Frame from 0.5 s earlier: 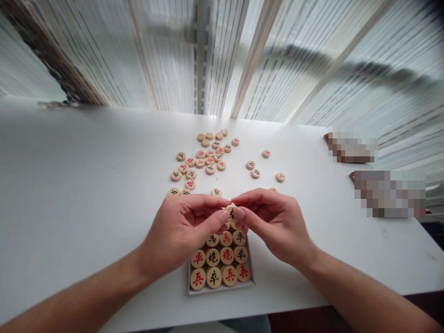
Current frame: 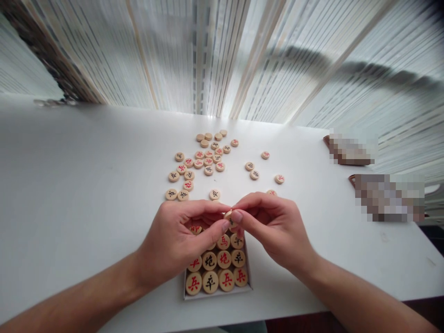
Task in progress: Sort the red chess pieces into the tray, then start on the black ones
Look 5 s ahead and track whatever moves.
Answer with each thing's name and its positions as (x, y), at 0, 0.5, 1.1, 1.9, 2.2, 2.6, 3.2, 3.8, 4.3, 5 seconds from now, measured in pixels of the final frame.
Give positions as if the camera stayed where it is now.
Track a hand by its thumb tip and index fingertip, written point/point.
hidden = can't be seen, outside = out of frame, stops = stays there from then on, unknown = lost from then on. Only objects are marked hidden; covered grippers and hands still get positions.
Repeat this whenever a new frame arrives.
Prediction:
left hand: (230, 222)/(239, 213) (236, 229)/(234, 206) (232, 230)/(239, 214) (234, 233)/(245, 219) (228, 226)/(237, 214) (227, 220)/(237, 213) (235, 229)/(243, 221) (236, 223)/(235, 213) (236, 221)/(234, 205) (234, 221)/(234, 206)
right hand: (225, 226)/(233, 215) (230, 234)/(230, 207) (229, 243)/(229, 214) (230, 239)/(230, 217) (233, 230)/(228, 209) (229, 244)/(228, 207) (229, 235)/(236, 218) (228, 242)/(226, 206) (232, 223)/(229, 202) (233, 225)/(236, 205)

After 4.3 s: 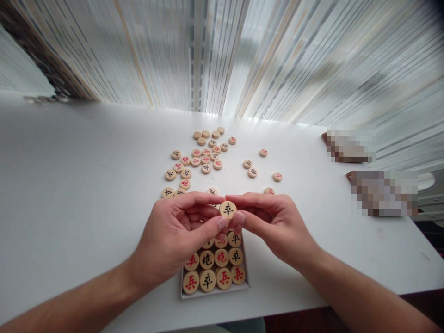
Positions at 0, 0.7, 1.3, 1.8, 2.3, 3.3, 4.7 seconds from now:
round wooden chess piece with black character: (228, 210) (229, 212) (230, 211) (230, 211) (230, 211) (226, 211) (233, 223)
left hand: (232, 220)/(230, 204) (231, 220)/(230, 205) (229, 220)/(230, 201) (230, 221)/(231, 202) (228, 220)/(229, 201) (230, 214)/(231, 209) (229, 229)/(239, 213)
right hand: (228, 222)/(225, 201) (230, 224)/(232, 204) (231, 221)/(230, 200) (230, 225)/(231, 202) (232, 220)/(230, 197) (228, 223)/(223, 213) (229, 236)/(236, 228)

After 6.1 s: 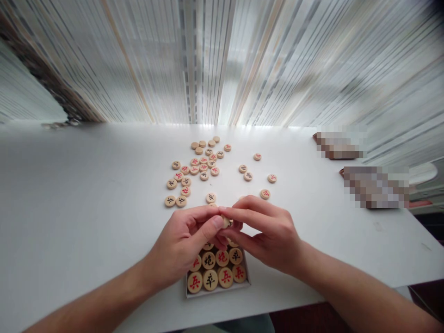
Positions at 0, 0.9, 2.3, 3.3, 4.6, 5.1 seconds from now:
round wooden chess piece with black character: (225, 222) (220, 225) (241, 277) stops
left hand: (228, 218)/(241, 221) (223, 216)/(243, 213) (206, 202)/(210, 191) (204, 204)/(206, 197) (183, 294)/(179, 257) unknown
right hand: (224, 229)/(216, 214) (220, 233)/(219, 218) (247, 283)/(246, 277) (258, 288)/(253, 252) (258, 279)/(252, 264) (362, 200)/(366, 195)

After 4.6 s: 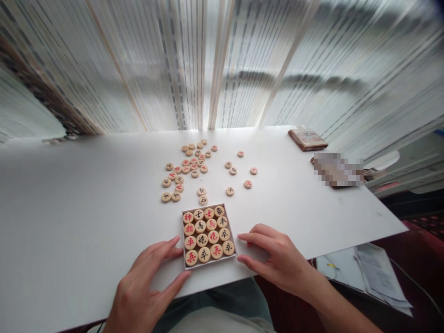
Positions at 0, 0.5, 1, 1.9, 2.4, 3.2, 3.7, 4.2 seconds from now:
Chinese chess box lid: (338, 170) (337, 167) (315, 185) (230, 258) (216, 247) (204, 234) stops
right hand: (244, 250)/(239, 239) (330, 181)/(334, 177) unknown

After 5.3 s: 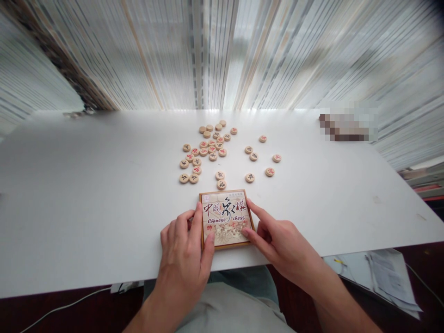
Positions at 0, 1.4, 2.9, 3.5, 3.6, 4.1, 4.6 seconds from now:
Chinese chess box lid: (226, 219) (231, 221) (232, 202) (234, 203) (234, 205) (234, 202) (233, 193)
left hand: (209, 232)/(204, 202) (213, 224)/(200, 195) (216, 167)/(218, 175) (220, 173)/(217, 180) (219, 171)/(217, 183) (225, 174)/(219, 170) (227, 178)/(211, 163)
right hand: (246, 228)/(243, 201) (247, 246)/(224, 194) (226, 182)/(228, 173) (231, 169)/(230, 175) (230, 171)/(228, 177) (231, 173)/(232, 172) (235, 171)/(236, 163)

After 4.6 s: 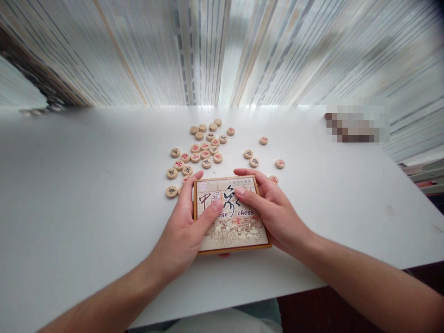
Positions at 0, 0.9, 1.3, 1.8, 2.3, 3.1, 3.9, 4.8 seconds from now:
Chinese chess box lid: (230, 215) (221, 203) (224, 205) (231, 231) (228, 223) (226, 213) (246, 211) (344, 196)
left hand: (223, 198)/(204, 174) (215, 194)/(200, 174) (218, 196)/(203, 177) (210, 191)/(211, 188) (204, 186)/(204, 181) (215, 196)/(202, 177) (239, 188)/(223, 170) (355, 193)/(318, 163)
right hand: (232, 188)/(234, 174) (223, 205)/(223, 184) (228, 195)/(229, 172) (228, 192)/(229, 195) (232, 191)/(233, 180) (228, 197)/(232, 170) (267, 265)/(258, 157) (355, 227)/(345, 172)

